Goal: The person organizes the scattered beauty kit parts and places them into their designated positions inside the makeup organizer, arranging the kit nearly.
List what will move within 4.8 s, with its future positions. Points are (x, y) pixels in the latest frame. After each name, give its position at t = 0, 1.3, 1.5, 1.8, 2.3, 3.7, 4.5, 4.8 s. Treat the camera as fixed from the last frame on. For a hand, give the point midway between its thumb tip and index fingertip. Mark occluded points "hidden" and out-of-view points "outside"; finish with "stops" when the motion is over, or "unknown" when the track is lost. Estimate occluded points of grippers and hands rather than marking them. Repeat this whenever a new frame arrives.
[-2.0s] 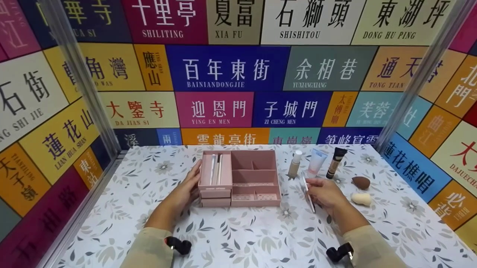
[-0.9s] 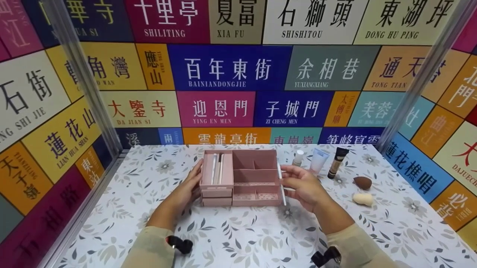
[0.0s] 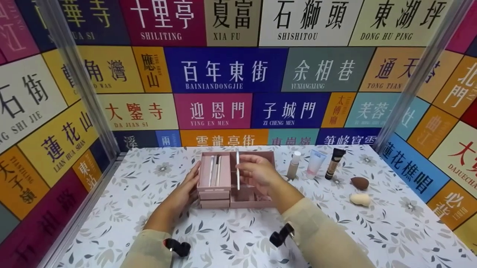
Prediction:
slim white makeup brush: (238, 170) (222, 172) stops
right hand: (242, 158) (231, 157) (235, 157) (246, 159) (276, 167) (350, 172) (373, 179) (371, 184)

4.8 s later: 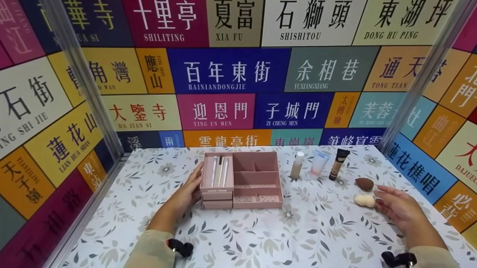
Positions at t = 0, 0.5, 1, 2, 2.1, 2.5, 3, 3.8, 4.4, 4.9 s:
cream gourd-shaped makeup sponge: (364, 200) (364, 201) (363, 193) (328, 184) (324, 182) (299, 180) (266, 179) (248, 183) (245, 193) (246, 196)
right hand: (376, 185) (367, 195) (367, 187) (335, 178) (331, 177) (308, 176) (275, 175) (256, 178) (252, 187) (253, 191)

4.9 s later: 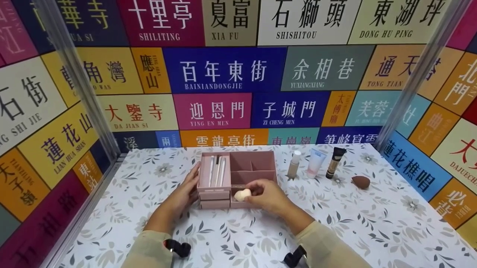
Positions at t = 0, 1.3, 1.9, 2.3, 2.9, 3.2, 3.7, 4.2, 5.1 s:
right hand: (250, 190) (257, 181) (286, 162) (319, 162) (355, 163) (365, 168) (372, 174) (368, 176) (364, 170)

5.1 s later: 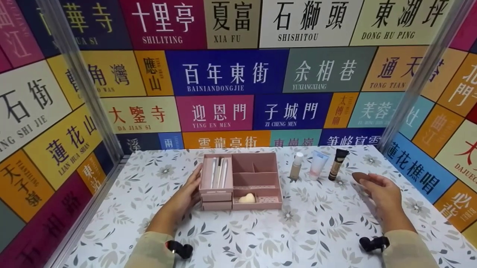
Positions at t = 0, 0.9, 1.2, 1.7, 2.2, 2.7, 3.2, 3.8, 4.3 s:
brown teardrop makeup sponge: (360, 177) (343, 162) (323, 162) (298, 167) (278, 171) (272, 182) (269, 189) (267, 195) (267, 196)
right hand: (367, 171) (351, 159) (332, 159) (308, 164) (287, 168) (281, 178) (277, 186) (275, 192) (275, 192)

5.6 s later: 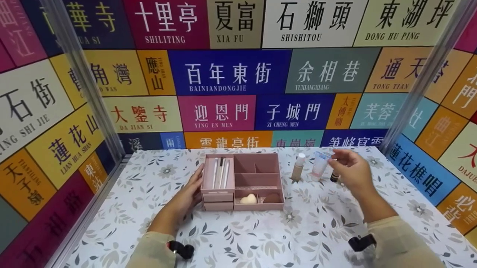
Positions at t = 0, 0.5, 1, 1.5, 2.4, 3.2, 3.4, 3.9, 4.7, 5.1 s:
black and beige concealer tube: (336, 173) (336, 173) (340, 166) (341, 166) (324, 170) (281, 160) (271, 154) (247, 154) (238, 160) (238, 160)
right hand: (333, 151) (355, 148) (349, 150) (349, 153) (331, 156) (289, 145) (279, 141) (254, 142) (246, 154) (252, 152)

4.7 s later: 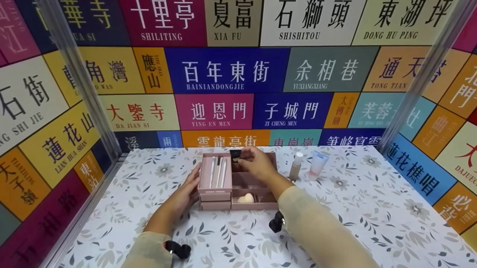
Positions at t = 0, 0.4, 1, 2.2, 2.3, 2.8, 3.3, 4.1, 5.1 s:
blue and pink cream tube: (317, 164) (317, 164) (317, 164) (317, 164) (317, 164) (317, 164) (317, 164) (317, 167) (280, 162)
right hand: (244, 153) (250, 151) (278, 155) (330, 160) (332, 159) (331, 156) (328, 155) (329, 153) (292, 148)

